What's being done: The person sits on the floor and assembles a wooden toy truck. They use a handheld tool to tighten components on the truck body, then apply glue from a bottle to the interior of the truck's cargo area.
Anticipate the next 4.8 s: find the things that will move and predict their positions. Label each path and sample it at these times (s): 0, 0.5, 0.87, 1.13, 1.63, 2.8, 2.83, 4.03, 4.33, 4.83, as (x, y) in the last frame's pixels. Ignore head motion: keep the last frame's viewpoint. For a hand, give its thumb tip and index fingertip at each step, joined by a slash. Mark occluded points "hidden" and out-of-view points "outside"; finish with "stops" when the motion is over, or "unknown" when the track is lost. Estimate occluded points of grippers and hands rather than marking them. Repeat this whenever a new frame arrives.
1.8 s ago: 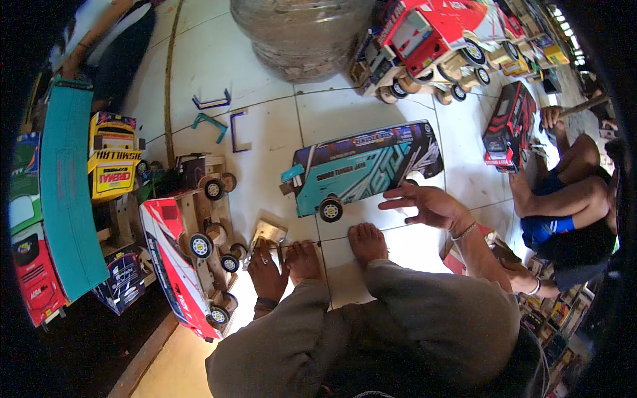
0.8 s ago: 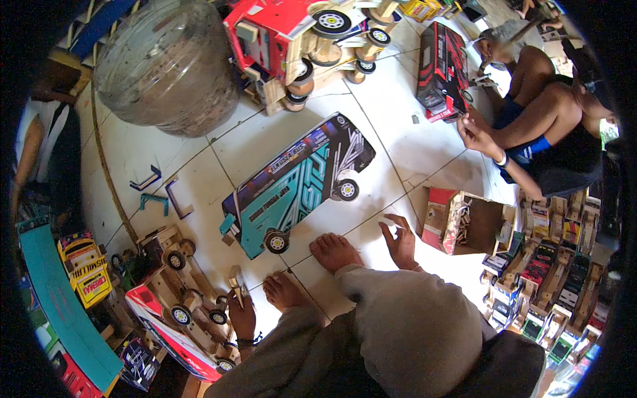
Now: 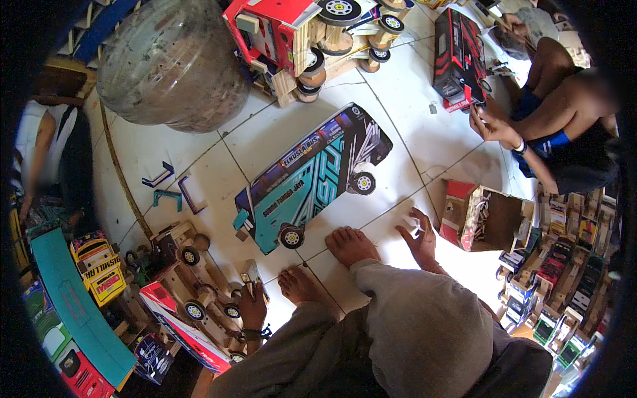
metal staple gun: (249, 276) (253, 281) (226, 256) (223, 235) (228, 233) (236, 228) (236, 229) (228, 229) stops
left hand: (260, 285)/(254, 288) (268, 291)/(255, 294) (241, 272)/(227, 273) (233, 255)/(216, 257) (236, 248)/(219, 252) (224, 259)/(213, 236) (224, 259)/(213, 236) (215, 270)/(207, 253) (214, 267)/(209, 258) (219, 266)/(208, 247)
right hand: (399, 229)/(413, 211) (385, 263)/(387, 263) (261, 207)/(262, 199) (254, 201)/(245, 192) (263, 189)/(255, 179) (165, 247)/(187, 236) (165, 247)/(187, 235) (158, 264)/(179, 247) (158, 256)/(180, 243) (161, 256)/(184, 244)

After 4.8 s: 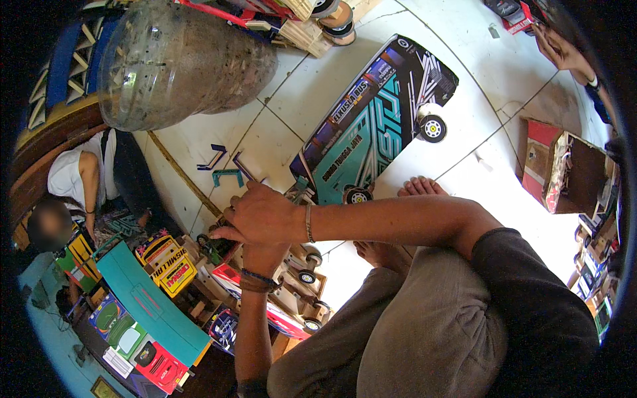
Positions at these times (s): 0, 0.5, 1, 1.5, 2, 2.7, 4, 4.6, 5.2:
metal staple gun: (295, 194) (304, 193) (304, 191) (294, 204) (293, 202) (276, 212) (288, 211) stops
left hand: (290, 233)/(276, 217) (289, 226)/(277, 208) (298, 225)/(283, 207) (284, 251)/(268, 233) (286, 248)/(271, 229) (289, 230)/(268, 229) (296, 228)/(275, 232) (293, 225)/(270, 222) (289, 226)/(269, 213)
right hand: (223, 242)/(246, 222) (231, 243)/(253, 220) (229, 240)/(251, 219) (226, 262)/(246, 241) (228, 254)/(248, 236) (281, 184)/(277, 167) (320, 209)/(304, 186) stops

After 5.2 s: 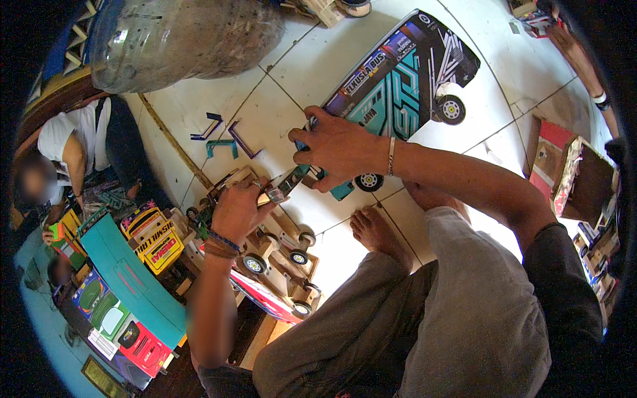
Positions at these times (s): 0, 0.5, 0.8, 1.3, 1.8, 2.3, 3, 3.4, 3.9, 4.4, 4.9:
metal staple gun: (282, 187) (282, 187) (281, 186) (282, 185) (275, 185) (257, 180) (279, 182) stops
left hand: (284, 201)/(263, 187) (273, 201)/(264, 180) (271, 200)/(263, 179) (271, 197)/(263, 177) (265, 194)/(255, 177) (263, 193)/(241, 192) (282, 196)/(257, 191) (284, 196)/(258, 184) (275, 194)/(259, 182) stops

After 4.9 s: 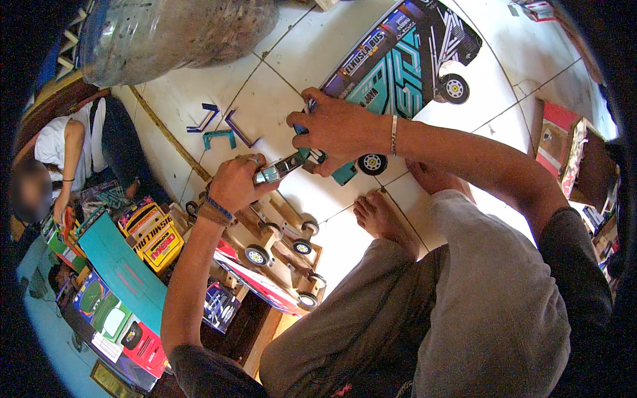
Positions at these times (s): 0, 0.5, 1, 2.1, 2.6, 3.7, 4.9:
teal and black toy bus: (398, 78) (399, 78) (398, 77) (395, 74) (382, 92) (395, 82) (399, 107)
metal staple gun: (281, 168) (281, 169) (278, 173) (286, 193) (320, 221) (268, 273) (268, 273)
left hand: (275, 182)/(261, 168) (277, 182)/(261, 167) (270, 186)/(259, 166) (309, 208)/(297, 202) (357, 207)/(336, 204) (296, 145)/(341, 134) (379, 185)/(316, 148)
right hand: (321, 169)/(311, 143) (319, 168)/(308, 142) (319, 168)/(307, 143) (321, 175)/(290, 128) (386, 92)/(354, 53) outside (478, 56)/(468, 22)

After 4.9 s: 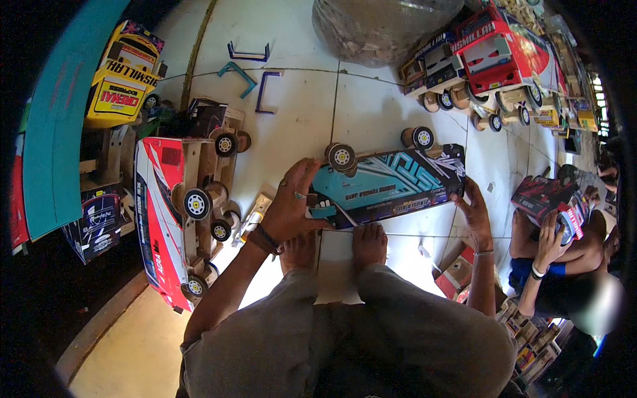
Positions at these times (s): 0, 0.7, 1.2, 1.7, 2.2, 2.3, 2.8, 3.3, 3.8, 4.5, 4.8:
teal and black toy bus: (386, 186) (386, 185) (394, 181) stops
metal staple gun: (253, 219) (269, 211) (273, 237) (324, 220) (328, 219) (328, 219) (322, 219) (324, 226) (316, 221) stops
left hand: (326, 225)/(313, 162) (276, 242)/(258, 220) (269, 260)/(254, 245) (297, 242)/(280, 228) (300, 240)/(282, 225) (301, 240)/(282, 225) (291, 238)/(278, 222) (288, 243)/(282, 222) (285, 241)/(271, 228) (287, 239)/(275, 224) (286, 236)/(276, 219)
right hand: (453, 195)/(461, 174) (399, 166)/(400, 150) (345, 197)/(343, 179) (340, 195)/(338, 178) (340, 195)/(337, 177) (340, 195)/(337, 176) (340, 193)/(337, 172) (340, 190)/(338, 171) unknown

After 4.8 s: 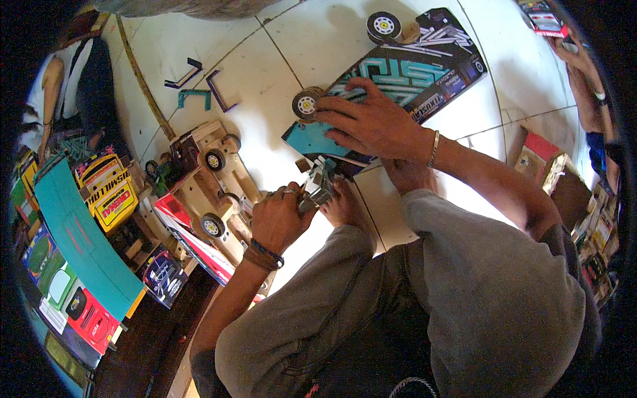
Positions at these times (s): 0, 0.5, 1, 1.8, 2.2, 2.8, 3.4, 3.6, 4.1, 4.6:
metal staple gun: (316, 186) (315, 212) (296, 205) (304, 200) (304, 199) (310, 198) stops
left hand: (313, 204)/(296, 192) (316, 230)/(299, 220) (304, 220)/(289, 218) (308, 215)/(291, 206) (309, 214)/(292, 209) (317, 210)/(303, 213) (318, 208)/(304, 215) stops
right hand: (332, 135)/(319, 118) (331, 148)/(314, 124) (331, 181)/(302, 162) (333, 178)/(302, 165) (330, 181)/(302, 166) (330, 176)/(302, 162) (334, 177)/(302, 162) (333, 177)/(301, 162) (328, 168)/(304, 163) (326, 166)/(304, 165)

